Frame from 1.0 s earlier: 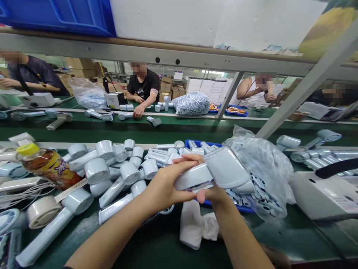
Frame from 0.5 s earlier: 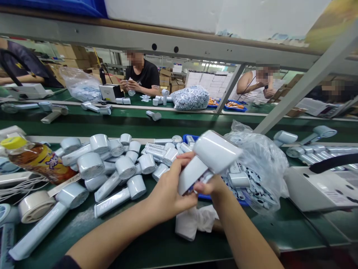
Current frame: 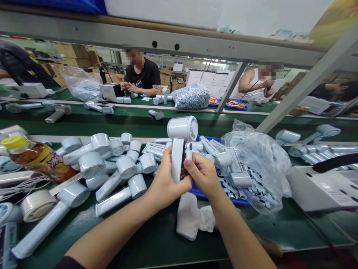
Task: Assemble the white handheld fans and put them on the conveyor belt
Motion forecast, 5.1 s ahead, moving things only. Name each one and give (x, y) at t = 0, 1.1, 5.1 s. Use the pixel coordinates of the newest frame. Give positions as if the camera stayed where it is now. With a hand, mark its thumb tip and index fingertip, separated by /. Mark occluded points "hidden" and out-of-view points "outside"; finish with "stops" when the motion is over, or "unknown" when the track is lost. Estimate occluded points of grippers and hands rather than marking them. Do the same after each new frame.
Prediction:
white handheld fan: (181, 146) (175, 146) (207, 128)
white handheld fan: (156, 114) (156, 114) (180, 115)
small fan button cover plate: (189, 152) (177, 153) hidden
left hand: (190, 172)/(182, 148) (168, 143)/(177, 155) (183, 116)/(182, 114)

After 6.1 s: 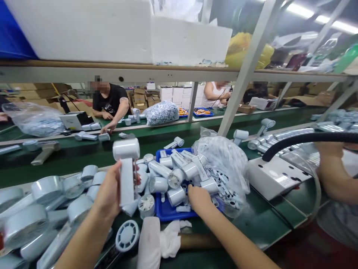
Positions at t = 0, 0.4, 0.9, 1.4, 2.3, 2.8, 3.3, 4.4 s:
white handheld fan: (127, 168) (121, 182) (124, 178) (123, 184) (127, 182) (123, 180) (134, 179) (136, 176)
small fan button cover plate: hidden hidden (184, 191) (135, 180) (138, 180) (133, 183) (139, 192) (142, 187)
left hand: (125, 162)/(137, 162) (128, 180)/(132, 182) (125, 177)/(130, 174) (124, 180)/(129, 173) (128, 181)/(132, 169) (121, 184)/(126, 171) (144, 204)/(134, 177) (146, 202)/(137, 174)

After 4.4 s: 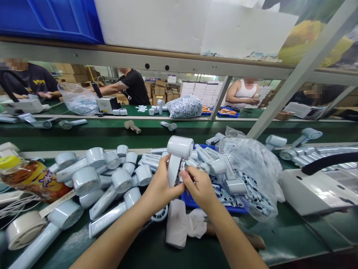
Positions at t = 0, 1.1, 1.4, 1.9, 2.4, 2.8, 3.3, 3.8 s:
white handheld fan: (177, 157) (193, 166) (195, 166) (166, 155) (168, 161) (169, 166) (168, 161) (178, 169)
cloth-wrapped mallet: (191, 224) (191, 224) (191, 224) (190, 225) (208, 198) (202, 200) (222, 201) (239, 215)
small fan button cover plate: (182, 167) (192, 181) (192, 184) (166, 156) (171, 164) (174, 172) (168, 165) (176, 173)
left hand: (186, 180)/(177, 156) (188, 189)/(186, 161) (192, 190)/(187, 162) (170, 160)/(173, 164) unknown
right hand: (182, 172)/(187, 184) (193, 181)/(185, 162) (196, 178)/(185, 160) (198, 244)/(189, 215) (214, 212)/(206, 227) (207, 216)/(204, 238) (222, 210)/(219, 229) (238, 228)/(223, 244)

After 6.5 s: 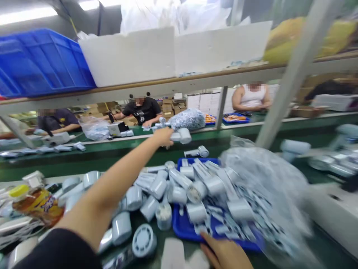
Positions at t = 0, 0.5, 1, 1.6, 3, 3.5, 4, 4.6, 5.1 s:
white handheld fan: (179, 137) (130, 217) (115, 264) (126, 263) outside outside outside outside outside
small fan button cover plate: hidden hidden hidden (201, 247) hidden hidden outside outside outside
left hand: (176, 142)/(175, 136) (135, 233)/(137, 219) (128, 251)/(142, 249) (136, 246)/(148, 249) outside/(121, 265) unknown
right hand: (201, 240)/(198, 232) (214, 242)/(212, 239) (221, 236)/(217, 231) (200, 250)/(199, 222) unknown

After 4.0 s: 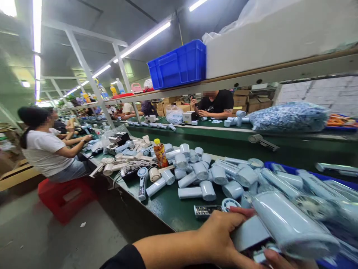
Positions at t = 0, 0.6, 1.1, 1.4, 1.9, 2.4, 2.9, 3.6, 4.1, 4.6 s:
white handheld fan: (274, 228) (248, 191) (243, 190) (244, 190) (254, 196) (276, 217) (284, 227) (274, 214) (242, 187) (244, 187)
cloth-wrapped mallet: (278, 255) (278, 255) (278, 255) (278, 255) (278, 255) (278, 255) (278, 255) (278, 255) (286, 258) (292, 248)
small fan button cover plate: (263, 255) (256, 207) (255, 208) (253, 205) (259, 216) (277, 242) (281, 256) (264, 234) (238, 192) (244, 195)
left hand: outside/(253, 241) (260, 229)/(247, 200) (252, 224)/(243, 198) (250, 226)/(242, 196) (259, 231)/(246, 200) (266, 257)/(254, 209) outside/(265, 237) (274, 251)/(268, 231) (237, 190)/(244, 195) (228, 183)/(239, 186)
right hand: (252, 238)/(247, 219) (251, 218)/(265, 234) (254, 212)/(269, 235) (250, 207)/(266, 230) (260, 218)/(248, 210) (303, 254)/(245, 203) outside/(243, 206) (272, 231)/(250, 205) outside outside

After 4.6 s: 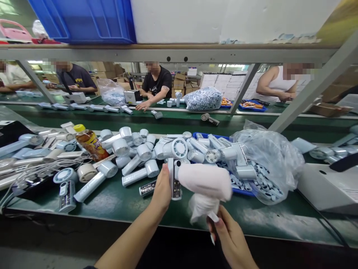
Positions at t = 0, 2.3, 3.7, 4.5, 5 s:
white handheld fan: (176, 163) (215, 125) stops
white handheld fan: hidden (223, 138) (182, 160) (183, 159) (192, 163)
cloth-wrapped mallet: (205, 193) (197, 198) stops
small fan button cover plate: hidden hidden (194, 164) (191, 170) (196, 175)
left hand: (164, 163)/(174, 162) (212, 141)/(223, 143) (185, 168)/(184, 159) (196, 185)/(183, 158) (195, 184)/(191, 161)
right hand: (219, 217)/(210, 220) (223, 191)/(219, 184) (195, 168)/(194, 162) (189, 173)/(191, 173) (191, 175)/(195, 171)

